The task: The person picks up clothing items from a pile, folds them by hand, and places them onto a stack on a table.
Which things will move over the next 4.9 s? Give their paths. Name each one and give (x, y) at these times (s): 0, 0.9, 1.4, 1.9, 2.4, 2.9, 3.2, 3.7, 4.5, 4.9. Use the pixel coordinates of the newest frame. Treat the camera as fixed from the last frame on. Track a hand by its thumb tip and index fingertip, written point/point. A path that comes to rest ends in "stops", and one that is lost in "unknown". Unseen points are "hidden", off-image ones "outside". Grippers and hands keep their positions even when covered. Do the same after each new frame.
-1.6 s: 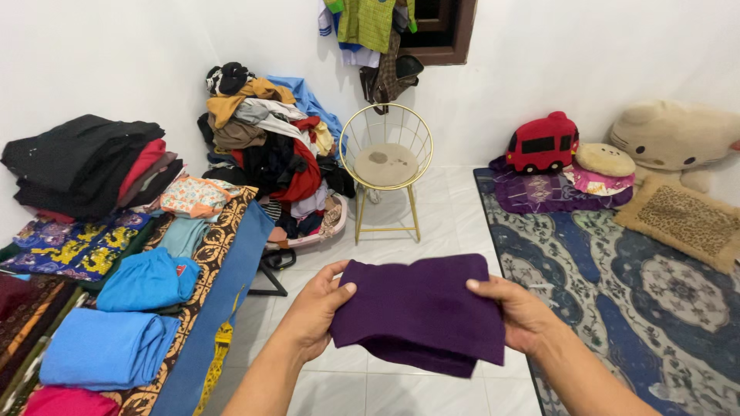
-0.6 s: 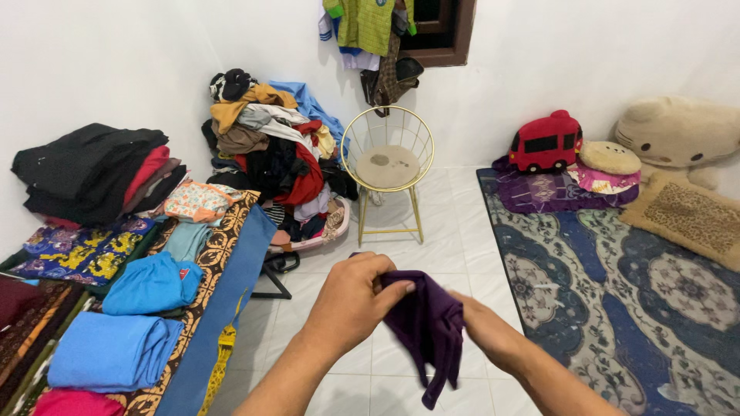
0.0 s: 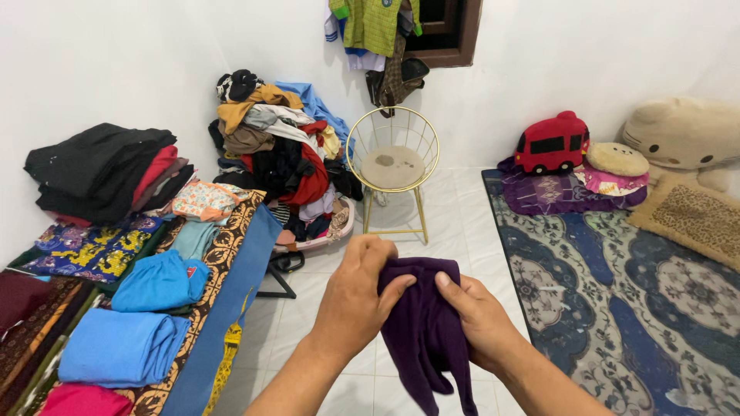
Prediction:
dark purple garment: (423, 324) (420, 346) (420, 349) (447, 320) (438, 306) (422, 314) (431, 305) (433, 308) (380, 300) (408, 317)
left hand: (411, 281)/(392, 255) (427, 288)/(425, 278) (423, 277)/(415, 275) (399, 317)/(387, 297) (403, 267)/(380, 256) (369, 230)/(362, 226) (395, 280)/(414, 286) (428, 298)/(409, 272) (375, 239)/(386, 239) (386, 232)/(407, 242)
right hand: (442, 274)/(414, 282) (427, 282)/(407, 282) (427, 313)/(405, 305) (461, 276)/(447, 277) (484, 245)/(463, 247) (464, 273)/(437, 279) (469, 259)/(438, 269) (440, 272)/(418, 267) (427, 313)/(422, 289) (420, 281)/(409, 295)

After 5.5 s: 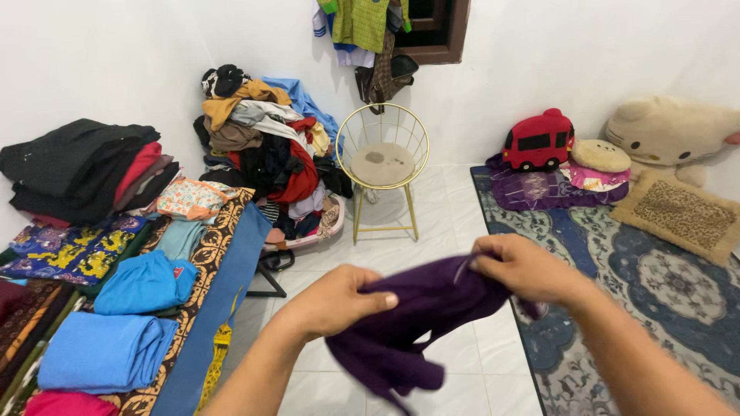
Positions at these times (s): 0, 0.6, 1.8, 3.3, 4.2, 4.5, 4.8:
dark purple garment: (416, 310) (417, 307) (395, 297) (390, 278) (391, 225) (391, 234) (377, 243)
left hand: (389, 302)/(388, 307) (298, 227)/(325, 225) (262, 254)/(281, 260) (266, 253)/(264, 240) (254, 199)/(248, 195) (248, 199)/(248, 193) (233, 203)/(234, 199)
right hand: (471, 265)/(481, 276) (521, 273)/(481, 279) (526, 234)/(513, 249) (524, 236)/(511, 220) (539, 171)/(538, 165) (537, 172)/(540, 172) (525, 182)/(523, 183)

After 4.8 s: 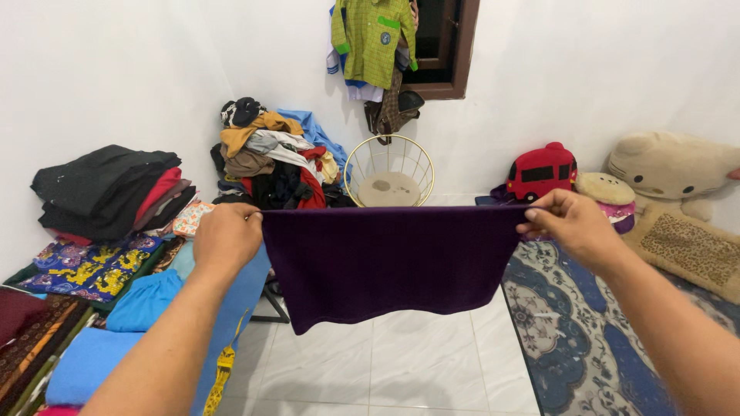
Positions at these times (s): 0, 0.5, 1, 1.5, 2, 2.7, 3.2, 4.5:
dark purple garment: (388, 261) (372, 294) (393, 316) (429, 330) (422, 335) (440, 308) (459, 290) (402, 296)
left hand: (257, 215)/(258, 212) (230, 237)/(225, 238) (311, 235)/(286, 207) (406, 265)/(404, 258) (420, 267)/(423, 260) (441, 314)/(424, 298) (377, 293)/(393, 279) (328, 263)/(325, 260)
right hand: (532, 212)/(530, 213) (490, 295)/(492, 293) (481, 260)/(475, 248) (432, 274)/(431, 266) (431, 273)/(428, 266) (447, 248)/(446, 244) (497, 217)/(496, 212) (474, 267)/(467, 260)

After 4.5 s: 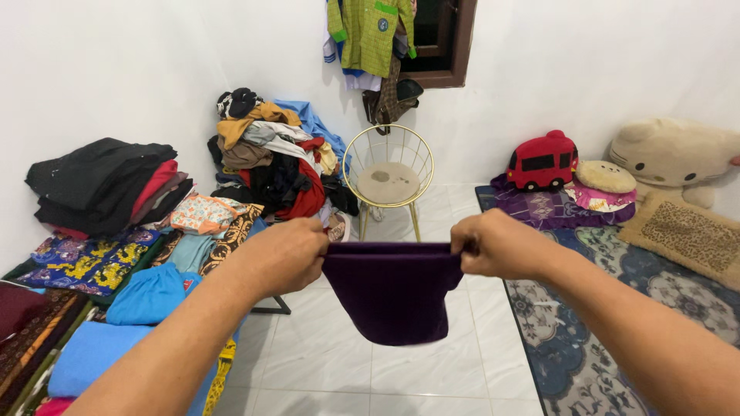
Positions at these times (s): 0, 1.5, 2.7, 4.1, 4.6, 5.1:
dark purple garment: (393, 291) (391, 328) (404, 340) (404, 335) (397, 318) (374, 339)
left hand: (317, 261)/(314, 258) (308, 264)/(300, 241) (360, 340)/(350, 304) (326, 284)/(343, 292) (360, 306)/(403, 313) (359, 356)/(373, 326)
right hand: (465, 260)/(459, 253) (465, 255)/(457, 240) (449, 312)/(449, 293) (462, 296)/(435, 303) (400, 373)/(388, 337) (413, 321)/(408, 315)

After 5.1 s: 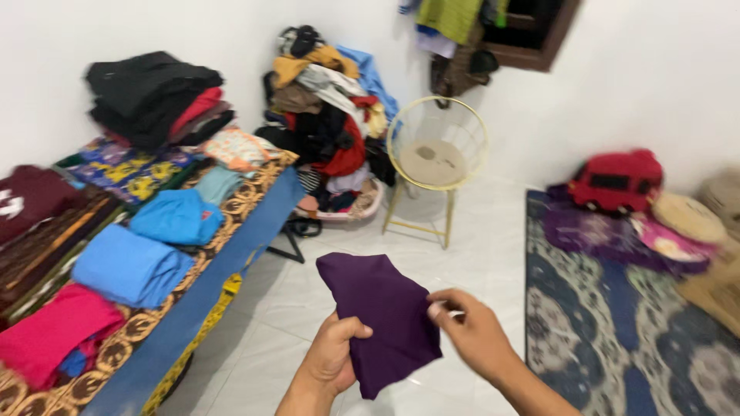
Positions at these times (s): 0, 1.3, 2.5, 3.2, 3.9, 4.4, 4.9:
dark purple garment: (384, 318) (212, 167) (161, 112) (174, 122) (141, 140) (138, 144) (148, 137)
folded light blue garment: (131, 267) (131, 267) (131, 267) (131, 267) (131, 267) (131, 267) (164, 253)
left hand: (365, 331)/(386, 304) (157, 166)/(187, 170) (136, 123)/(153, 126) (150, 132)/(156, 131) (74, 305)/(20, 338) (84, 305)/(40, 345) (137, 241)/(150, 261)
right hand: (429, 312)/(425, 303) (230, 136)/(207, 155) (178, 103)/(165, 102) (193, 106)/(186, 108) (159, 116)/(142, 122) (154, 118)/(139, 127) (163, 113)/(148, 120)

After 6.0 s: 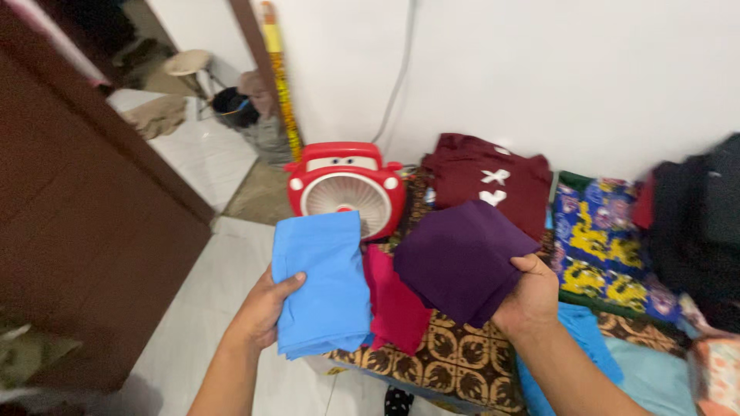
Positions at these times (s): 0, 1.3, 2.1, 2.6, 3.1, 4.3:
folded light blue garment: (321, 283) outside outside outside outside outside
left hand: (305, 275)/(308, 253) outside outside outside outside outside
right hand: (516, 258)/(485, 227) outside outside outside outside outside

